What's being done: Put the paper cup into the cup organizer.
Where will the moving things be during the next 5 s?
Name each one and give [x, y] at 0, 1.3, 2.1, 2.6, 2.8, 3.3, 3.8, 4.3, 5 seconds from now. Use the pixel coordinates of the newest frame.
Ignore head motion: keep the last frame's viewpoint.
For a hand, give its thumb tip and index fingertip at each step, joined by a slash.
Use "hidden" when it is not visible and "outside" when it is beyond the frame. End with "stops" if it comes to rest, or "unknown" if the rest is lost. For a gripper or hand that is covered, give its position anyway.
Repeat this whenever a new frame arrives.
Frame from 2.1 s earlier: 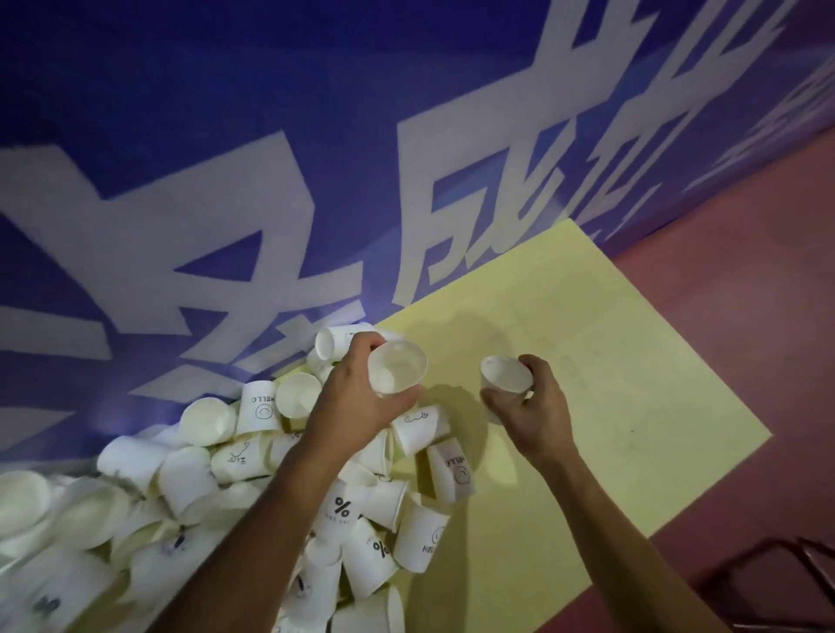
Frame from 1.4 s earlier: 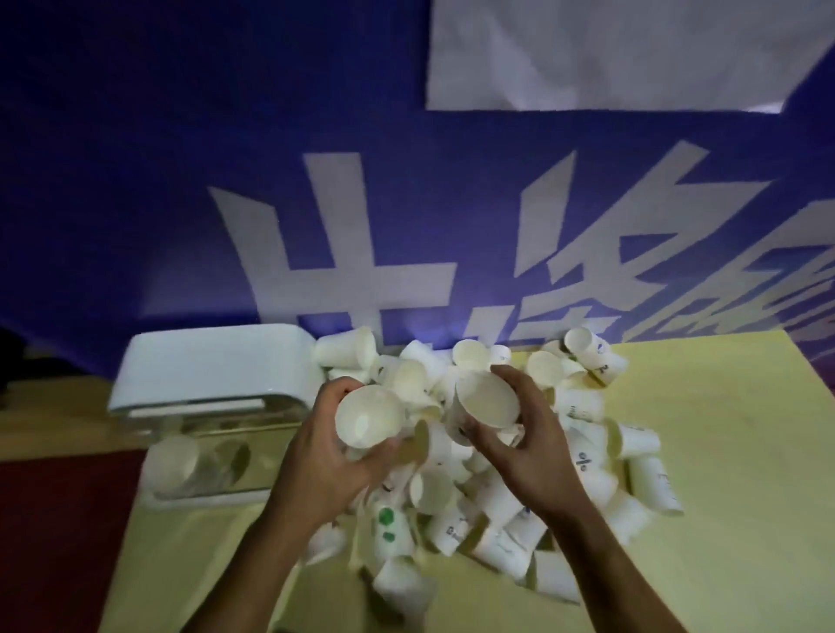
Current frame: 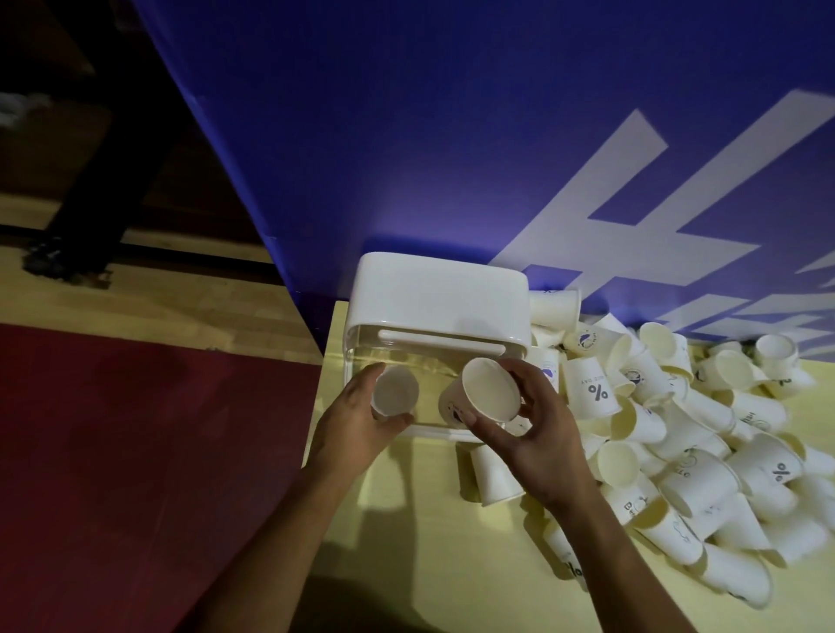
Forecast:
white paper cup: [480, 394] [397, 389] [391, 390] [391, 390] [391, 390] [391, 390] [391, 390] [391, 390] hidden
white paper cup: [600, 343] [600, 343] [600, 343] [600, 343] [600, 346] [598, 353] [673, 345] [592, 373] [377, 401]
white paper cup: hidden hidden hidden hidden [785, 494] [785, 494] [779, 484] [726, 406] [509, 404]
left hand: [413, 418]/[385, 365] [372, 384]/[386, 360] [587, 375]/[585, 346] [770, 391]/[753, 352] [682, 380]/[666, 331] [616, 382]/[624, 330] [715, 373]/[697, 322] [646, 405]/[605, 335] [404, 428]/[374, 367]
right hand: [466, 415]/[494, 367] [379, 409]/[408, 354] [624, 410]/[643, 380] outside outside [820, 442]/[818, 445] [783, 433]/[776, 455] [727, 421]/[764, 379] [495, 430]/[528, 376]

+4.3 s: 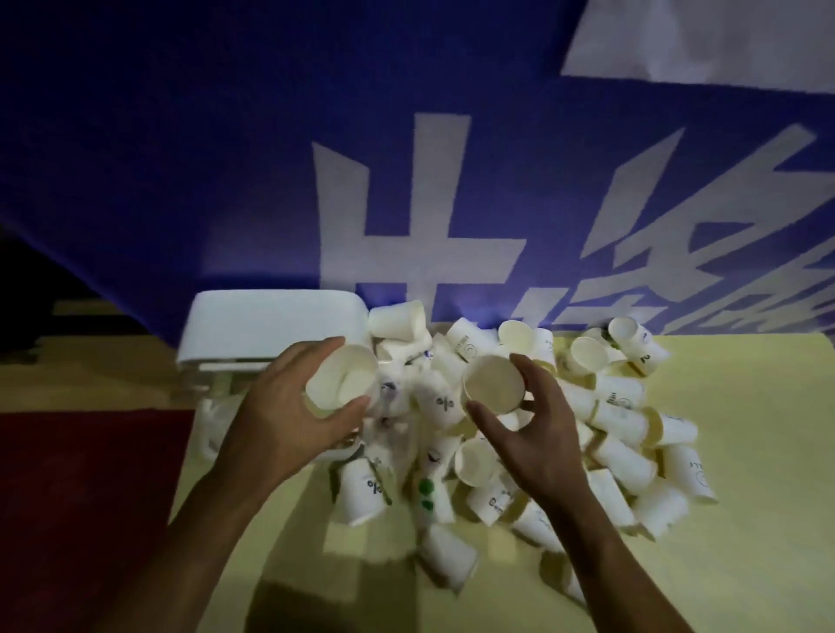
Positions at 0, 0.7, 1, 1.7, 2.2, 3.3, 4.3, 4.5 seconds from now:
white paper cup: [342, 378] [153, 441] [166, 425] [215, 423] hidden hidden hidden hidden
white paper cup: [493, 388] [279, 421] [287, 415] [259, 404] [203, 421] [215, 424] stops
left hand: [369, 401]/[342, 341] [173, 463]/[144, 408] [176, 442]/[159, 397] [234, 441]/[207, 398] [193, 454]/[185, 402] [167, 419]/[174, 393] [542, 411]/[522, 373] [557, 416]/[540, 376]
right hand: [470, 403]/[510, 357] [239, 450]/[278, 392] [245, 441]/[289, 385] [217, 428]/[259, 372] [157, 449]/[208, 386] [207, 438]/[253, 390] [562, 461]/[587, 436] [554, 472]/[584, 444]

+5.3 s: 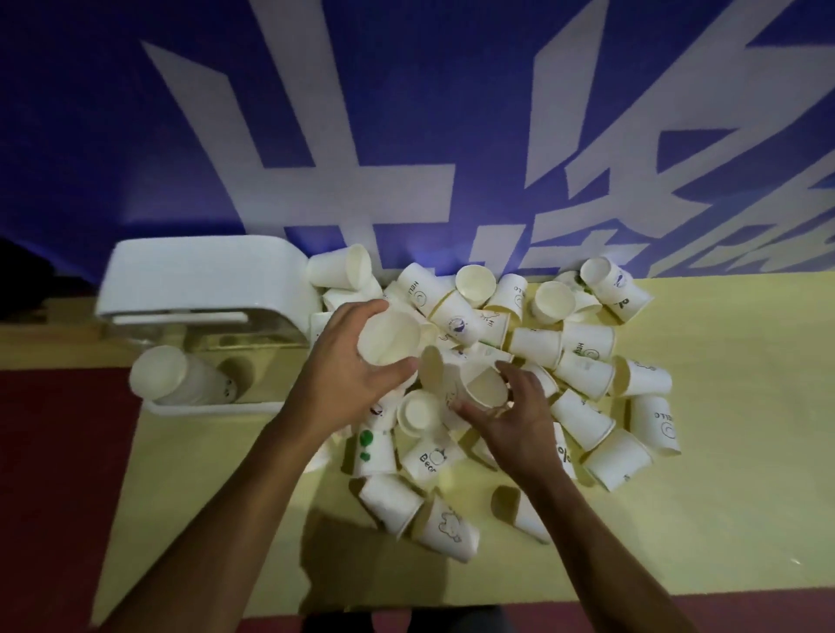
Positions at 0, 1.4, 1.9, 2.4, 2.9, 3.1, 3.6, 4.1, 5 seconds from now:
white paper cup: [389, 339] [59, 386] [81, 377] [114, 376] [148, 376] [136, 380] hidden hidden hidden
white paper cup: [478, 389] [207, 372] [209, 368] [200, 365] [181, 357] [161, 358] [128, 363] [153, 372] [156, 375]
left hand: [416, 359]/[387, 304] [79, 412]/[45, 353] [99, 398]/[75, 342] [130, 398]/[109, 344] [165, 407]/[136, 346] [148, 411]/[119, 341] [58, 362]/[83, 347] [90, 368]/[116, 351] [116, 374]/[124, 345]
right hand: [455, 400]/[496, 361] [110, 408]/[133, 341] [124, 399]/[146, 335] [120, 390]/[144, 332] [108, 388]/[145, 324] [89, 392]/[128, 325] [57, 394]/[103, 330] [95, 408]/[125, 342] [129, 399]/[162, 338]

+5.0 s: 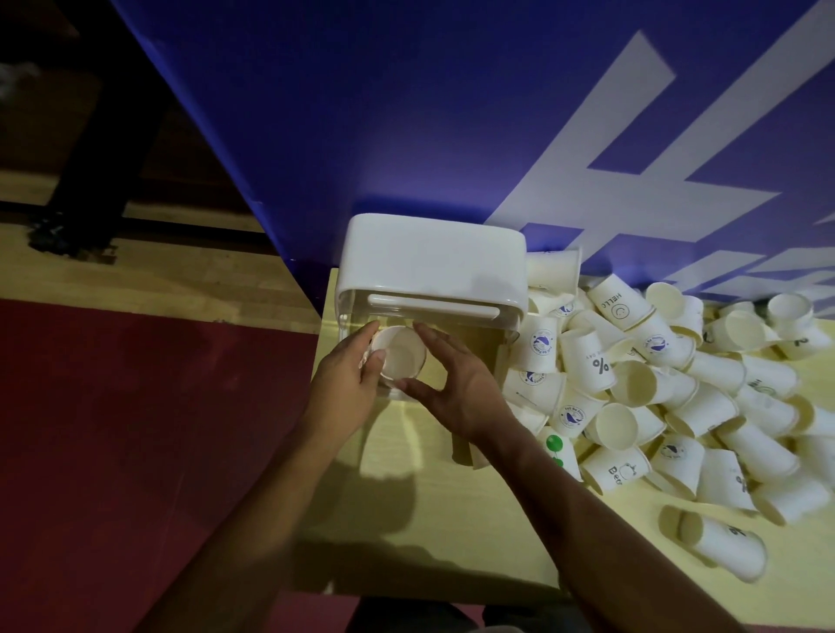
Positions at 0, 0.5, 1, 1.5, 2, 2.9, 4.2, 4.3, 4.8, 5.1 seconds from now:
white paper cup with bear drawing: [612, 576] [612, 576] [612, 576] [628, 560] [638, 525] [378, 425] [388, 355] [382, 357] hidden hidden
white paper cup with percent sign: [724, 544] [724, 544] [724, 544] [760, 549] [740, 539] [508, 460] [423, 337] [412, 339] [398, 348] [396, 349]
left hand: [378, 350]/[377, 320] [537, 408]/[536, 373] [689, 571]/[678, 505] [643, 584]/[661, 545] [691, 563]/[668, 499] [407, 459]/[374, 398] [418, 391]/[390, 322] [408, 392]/[389, 324] [373, 353]/[387, 323] [371, 348]/[385, 320]
right hand: [398, 378]/[419, 319] [554, 417]/[572, 367] [738, 498]/[748, 458] [751, 550]/[758, 518] [732, 567]/[761, 531] [491, 472]/[514, 411] [403, 363]/[450, 307] [391, 366]/[434, 309] [375, 376]/[409, 323] [377, 377]/[409, 322]

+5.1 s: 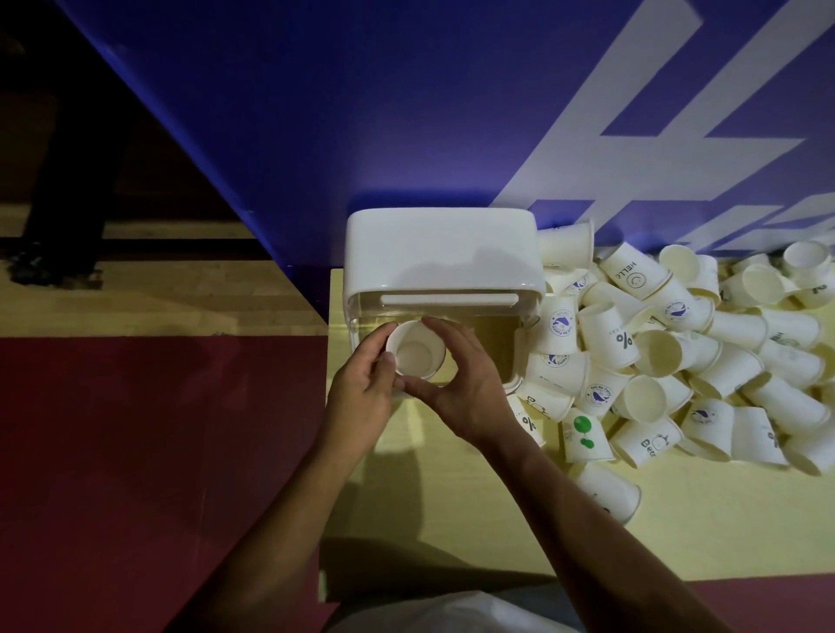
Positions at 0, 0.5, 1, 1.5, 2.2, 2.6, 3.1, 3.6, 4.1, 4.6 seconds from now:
white paper cup with percent sign: [415, 351] [415, 347] [408, 311] [400, 310] hidden hidden hidden hidden hidden hidden
stack of white paper cups: hidden [416, 356] [410, 324] [406, 317] stops
white paper cup with percent sign: [609, 337] [609, 337] [609, 337] [609, 337] [616, 346] [620, 352] [619, 356] [651, 323] [551, 392] [395, 396]
white paper cup: [675, 354] [675, 354] [675, 354] [675, 354] [675, 354] [675, 354] [667, 353] [730, 343] [689, 388] [527, 391]
left hand: [388, 352]/[398, 321] [391, 353]/[406, 350] [387, 306]/[402, 308] [385, 347]/[383, 331] [608, 367]/[630, 323] [614, 360]/[624, 339] [603, 371]/[628, 335] [679, 362]/[640, 287] [584, 429]/[541, 349] [425, 423]/[379, 361]
right hand: [398, 382]/[424, 321] [400, 385]/[422, 341] [394, 328]/[414, 326] [415, 358]/[446, 321] [722, 452]/[736, 424] [737, 402]/[741, 372] [667, 378]/[664, 324] [717, 367]/[739, 318] [685, 408]/[703, 353] [520, 414]/[537, 358]

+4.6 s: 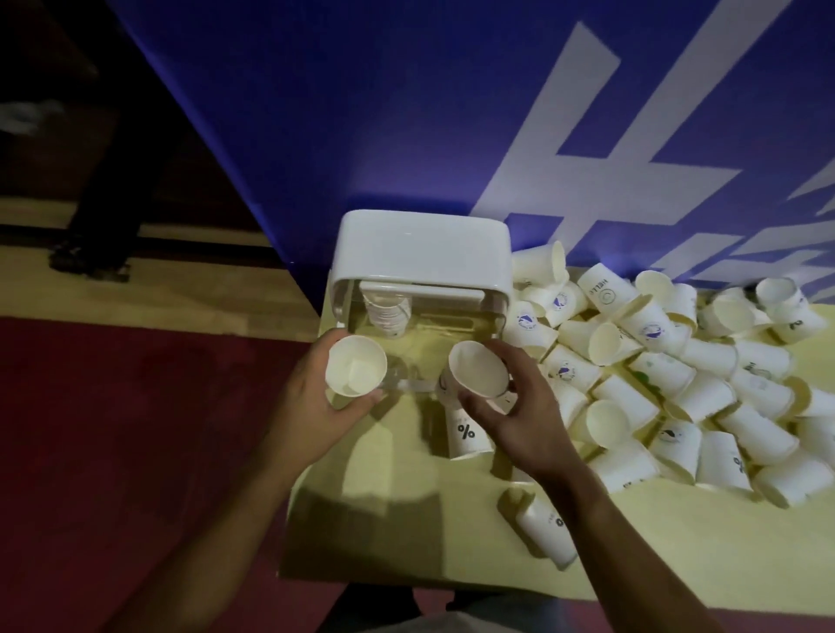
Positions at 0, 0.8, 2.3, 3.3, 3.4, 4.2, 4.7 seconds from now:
white paper cup with percent sign: [355, 368] [374, 348] hidden hidden hidden hidden hidden
white paper cup: [474, 372] [438, 349] [379, 352] [395, 351] stops
white paper cup with blue logo: [652, 325] [652, 325] [652, 325] [652, 325] [652, 325] [708, 312] [684, 330]
white paper cup: [793, 478] [793, 478] [793, 478] [793, 478] [793, 478] [777, 473] outside
left hand: [380, 395]/[345, 335] [398, 377]/[377, 332] [359, 348]/[368, 328] [644, 331]/[673, 299] [631, 315]/[663, 294] [727, 328]/[705, 279] [707, 352]/[693, 301]
right hand: [463, 390]/[485, 344] [421, 368]/[448, 327] [368, 372]/[398, 327] [784, 426]/[795, 400] [801, 438]/[813, 414] [789, 444]/[789, 470] [824, 425]/outside

